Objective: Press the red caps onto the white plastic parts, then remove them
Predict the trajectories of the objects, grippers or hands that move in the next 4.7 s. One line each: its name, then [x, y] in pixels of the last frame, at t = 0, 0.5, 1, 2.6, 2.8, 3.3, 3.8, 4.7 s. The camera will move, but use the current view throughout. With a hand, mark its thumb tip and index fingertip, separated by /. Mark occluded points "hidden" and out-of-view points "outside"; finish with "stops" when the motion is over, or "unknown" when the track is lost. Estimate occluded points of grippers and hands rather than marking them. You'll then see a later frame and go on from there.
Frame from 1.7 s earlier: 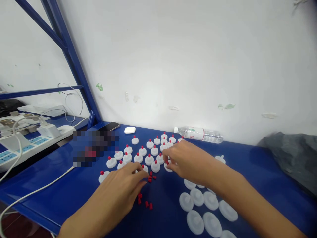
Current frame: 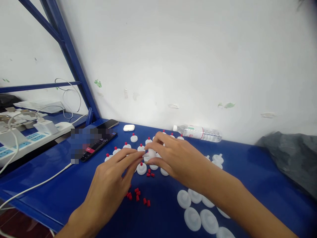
white plastic part: [151, 155] [145, 153] [142, 159] hidden hidden [189, 148] stops
white plastic part: hidden hidden hidden [185, 158] [185, 157] [161, 150] [153, 162] [147, 160]
small red cap: [143, 155] [136, 154] [135, 159] hidden hidden hidden hidden hidden
left hand: [140, 159]/[146, 155] [135, 157]/[140, 157] [135, 159]/[132, 175] [144, 177]/[146, 181] [145, 175]/[148, 177] [145, 165]/[150, 160] [145, 164]/[150, 162] [139, 163]/[140, 177]
right hand: [148, 161]/[149, 152] [142, 160]/[135, 147] [144, 163]/[132, 154] [184, 151]/[189, 150] [184, 157]/[188, 155] [161, 154]/[159, 148] [151, 166]/[156, 162] [144, 166]/[152, 161]

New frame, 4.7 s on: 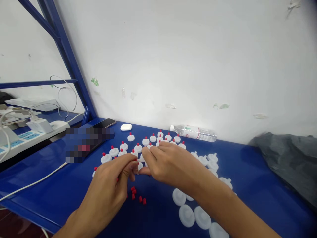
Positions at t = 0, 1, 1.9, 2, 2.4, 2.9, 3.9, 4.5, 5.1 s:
white plastic part: [143, 159] [143, 162] [177, 157] stops
white plastic part: hidden hidden hidden [194, 156] [194, 156] [193, 156] [173, 140] [153, 158] [145, 153]
small red cap: hidden hidden hidden hidden hidden hidden hidden [143, 158] [136, 155]
left hand: [135, 162]/[137, 175] [141, 164]/[137, 180] [141, 178]/[144, 183] [141, 179]/[144, 183] [142, 180]/[147, 177] [144, 180]/[150, 180] [147, 169]/[149, 167] [139, 162]/[144, 155] [133, 158]/[138, 155]
right hand: [140, 165]/[149, 160] [150, 155]/[151, 161] [176, 145]/[180, 147] [181, 138]/[186, 142] [181, 148]/[186, 145] [193, 155]/[191, 151] [173, 143]/[174, 142] [149, 169]/[148, 159] [138, 161]/[135, 153]

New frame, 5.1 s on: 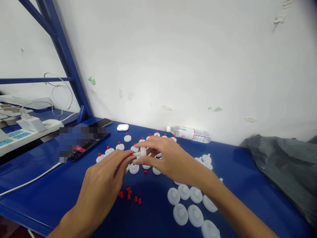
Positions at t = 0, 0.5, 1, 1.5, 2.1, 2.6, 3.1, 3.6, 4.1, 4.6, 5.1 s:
white plastic part: [142, 153] [140, 157] [177, 145] [181, 154] stops
white plastic part: [186, 165] [186, 165] [186, 165] [186, 165] [186, 165] [186, 167] [184, 155] [168, 159] [164, 164] [161, 163] [158, 165]
small red cap: [132, 155] [132, 156] [172, 143] [183, 149] [182, 150] [182, 150] hidden hidden hidden hidden hidden
left hand: [130, 158]/[135, 155] [129, 160]/[132, 171] [119, 180]/[145, 170] [126, 180]/[142, 181] [136, 176]/[140, 177] [132, 162]/[136, 164] [148, 140]/[155, 139] [141, 148]/[153, 148] [145, 159]/[159, 160] [149, 160]/[155, 160] [145, 162]/[152, 168]
right hand: [134, 161]/[132, 154] [135, 166]/[127, 158] [174, 146]/[174, 145] [181, 155]/[181, 153] [185, 146]/[186, 151] [185, 167]/[185, 163] [184, 159]/[185, 155] [170, 164]/[167, 155] [163, 168]/[165, 165] [162, 167]/[161, 161] [160, 171]/[158, 164]

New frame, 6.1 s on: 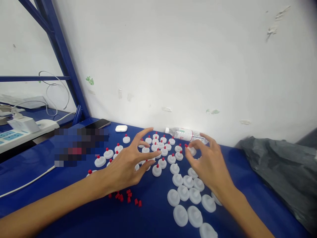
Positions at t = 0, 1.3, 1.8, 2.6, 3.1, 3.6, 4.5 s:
white plastic part: [191, 151] [181, 163] stops
white plastic part: hidden hidden [196, 163] [195, 162] [193, 155] [180, 153] [166, 167]
small red cap: [186, 145] [183, 159] stops
left hand: [151, 158]/[163, 155] [151, 185]/[150, 188] [151, 176]/[152, 180] [150, 165]/[157, 164] [149, 166]/[159, 164] [152, 162]/[159, 159] [151, 166]/[160, 164]
right hand: [188, 149]/[189, 149] [182, 152]/[185, 158] [206, 141]/[204, 134] [193, 160]/[196, 161] [193, 155]/[194, 155] [180, 156]/[175, 148] [161, 175]/[161, 162]

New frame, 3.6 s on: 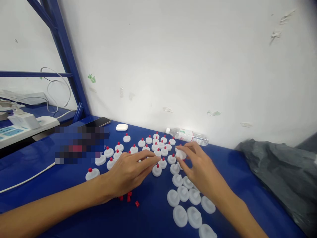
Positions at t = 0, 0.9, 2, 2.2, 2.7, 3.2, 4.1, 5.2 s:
white plastic part: [181, 154] [167, 167] [161, 170] [175, 166] [197, 149] [187, 157] stops
white plastic part: hidden hidden hidden hidden hidden [203, 161] [187, 147] [164, 171]
small red cap: hidden hidden [155, 167] [168, 158] [192, 147] [189, 153] stops
left hand: [152, 162]/[160, 159] [152, 165]/[160, 164] [151, 166]/[155, 174] [154, 169]/[147, 177] [149, 201]/[141, 204] [161, 184]/[150, 179] [157, 169]/[158, 167] [156, 168]/[154, 176]
right hand: [180, 157]/[176, 148] [162, 175]/[162, 162] [166, 175]/[160, 178] [172, 166]/[168, 160] [194, 149]/[191, 147] [199, 146]/[198, 148] [185, 150]/[185, 141] [163, 179]/[159, 161]

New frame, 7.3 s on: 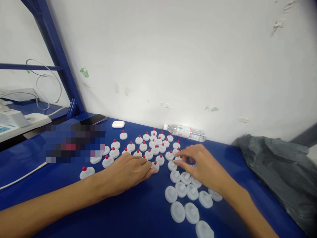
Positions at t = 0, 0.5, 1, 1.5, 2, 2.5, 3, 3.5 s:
white plastic part: [172, 165] [183, 149] [179, 156] [173, 158] [165, 163] [163, 165] [161, 169] [171, 160]
small red cap: hidden hidden hidden hidden [154, 161] [155, 163] [155, 164] [163, 157]
left hand: [155, 169]/[144, 172] [159, 177]/[146, 174] [157, 175]/[146, 172] [154, 169]/[157, 167] [152, 162]/[158, 160] [155, 165]/[156, 162] [151, 165]/[152, 174] [149, 166]/[148, 168]
right hand: [174, 162]/[175, 158] [182, 150]/[183, 150] [172, 162]/[181, 160] [171, 163]/[168, 161] [169, 166]/[163, 163] [164, 171]/[160, 166] [164, 175]/[158, 171] [174, 163]/[164, 156]

